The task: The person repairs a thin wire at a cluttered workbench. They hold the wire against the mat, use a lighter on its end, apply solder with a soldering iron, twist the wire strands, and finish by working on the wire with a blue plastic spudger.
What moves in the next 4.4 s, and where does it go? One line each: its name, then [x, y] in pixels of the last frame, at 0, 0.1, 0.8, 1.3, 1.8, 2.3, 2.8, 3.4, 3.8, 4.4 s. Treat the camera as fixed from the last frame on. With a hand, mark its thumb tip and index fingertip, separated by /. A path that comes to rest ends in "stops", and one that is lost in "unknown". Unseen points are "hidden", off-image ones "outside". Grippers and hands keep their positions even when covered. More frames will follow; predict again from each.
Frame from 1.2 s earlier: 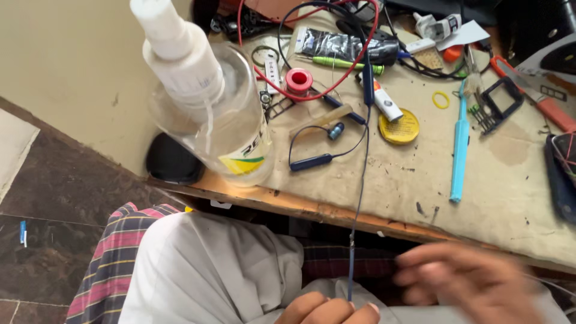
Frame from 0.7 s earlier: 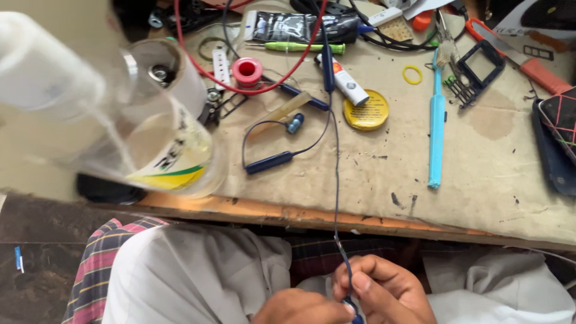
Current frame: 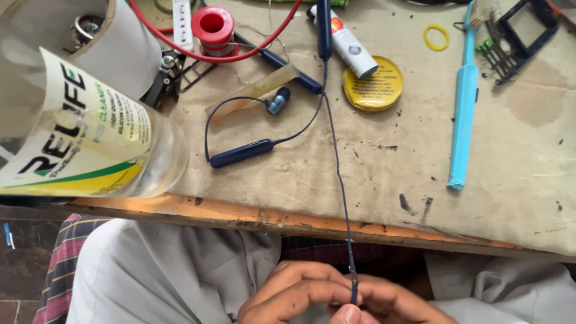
dark blue neckband earphones with thin wire: [338, 167] [337, 168] [339, 174] [333, 151] [344, 154] [364, 143] [366, 142] [382, 134] [380, 135] [455, 104]
light blue toothbrush: [465, 97] [465, 97] [465, 97] [465, 97] [465, 97] [465, 97] [573, 185] outside [375, 73] outside
round yellow tin: [373, 85] [373, 85] [373, 85] [373, 85] [373, 85] [373, 85] [373, 85] [373, 85] [370, 95] [415, 159]
left hand: [354, 307]/[350, 298] [347, 309]/[341, 299] [326, 297]/[314, 286] [336, 267]/[330, 254] [348, 259]/[344, 246] [344, 259]/[339, 248] [339, 252]/[336, 248] [367, 245]/[364, 239] [356, 229]/[365, 225] [401, 186]/[389, 179]
right hand: [365, 321]/[351, 293] [373, 307]/[357, 279] [352, 285]/[335, 261] [326, 164]/[346, 151] [349, 152]/[346, 135] [452, 119]/[480, 73] [550, 191]/[556, 170] [509, 146]/[562, 114] [367, 121]/[412, 1] outside

